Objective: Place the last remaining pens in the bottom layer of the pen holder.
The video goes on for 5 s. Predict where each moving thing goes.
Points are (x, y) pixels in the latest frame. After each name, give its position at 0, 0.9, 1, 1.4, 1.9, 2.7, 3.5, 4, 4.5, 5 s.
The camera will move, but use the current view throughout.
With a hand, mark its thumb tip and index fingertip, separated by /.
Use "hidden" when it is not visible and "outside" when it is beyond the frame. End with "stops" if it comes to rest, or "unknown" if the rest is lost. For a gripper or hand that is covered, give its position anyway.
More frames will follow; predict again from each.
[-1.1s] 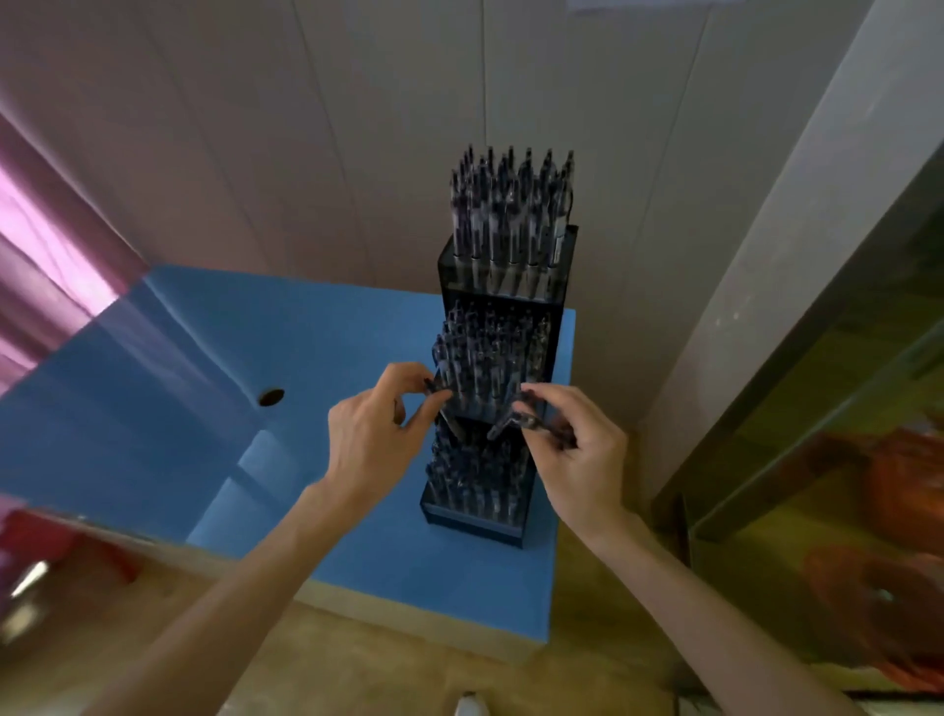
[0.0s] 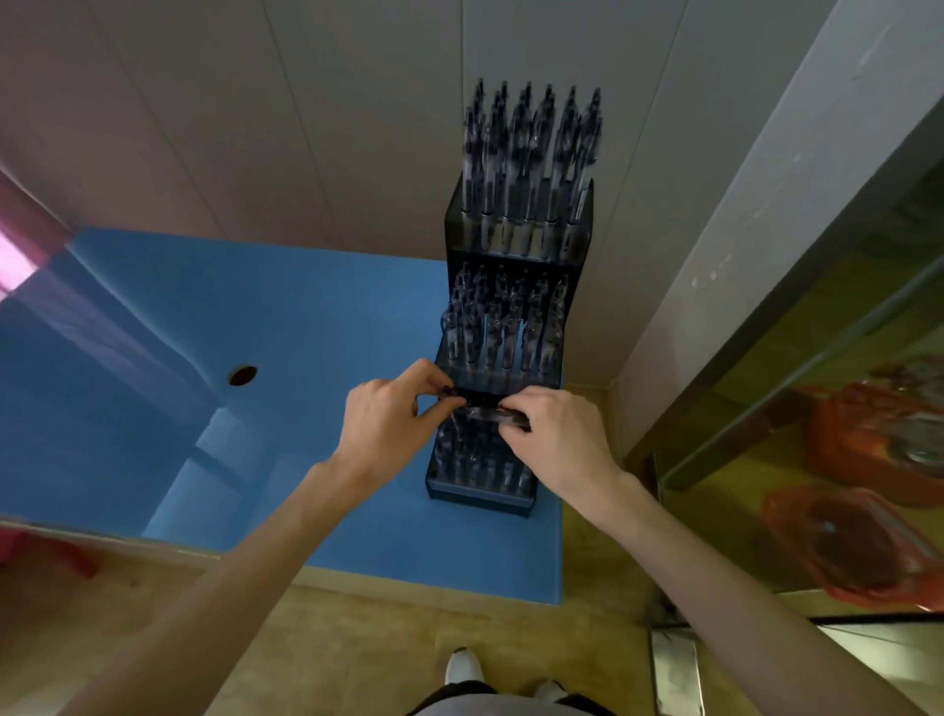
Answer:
black and clear gel pen: (451, 413) (437, 407) (404, 451) (435, 404) (457, 411) (469, 427) (474, 436) (466, 430) hidden hidden
black and clear gel pen: (497, 415) (543, 416) (574, 397) (564, 377) (549, 393) (529, 438) (517, 444) (521, 442) hidden hidden
left hand: (454, 397)/(434, 389) (430, 393)/(449, 399) (401, 398)/(431, 389) (417, 357)/(441, 354) (464, 377)/(484, 366) (473, 425)/(479, 410) (477, 430)/(483, 413) (476, 431)/(477, 436) (457, 419)/(465, 412) (468, 431)/(469, 408)
right hand: (502, 412)/(496, 408) (516, 414)/(520, 404) (545, 398)/(544, 415) (561, 388)/(540, 382) (550, 384)/(547, 365) (533, 438)/(535, 419) (515, 440)/(517, 431) (508, 434)/(513, 426) (490, 428)/(501, 427) (486, 425)/(485, 429)

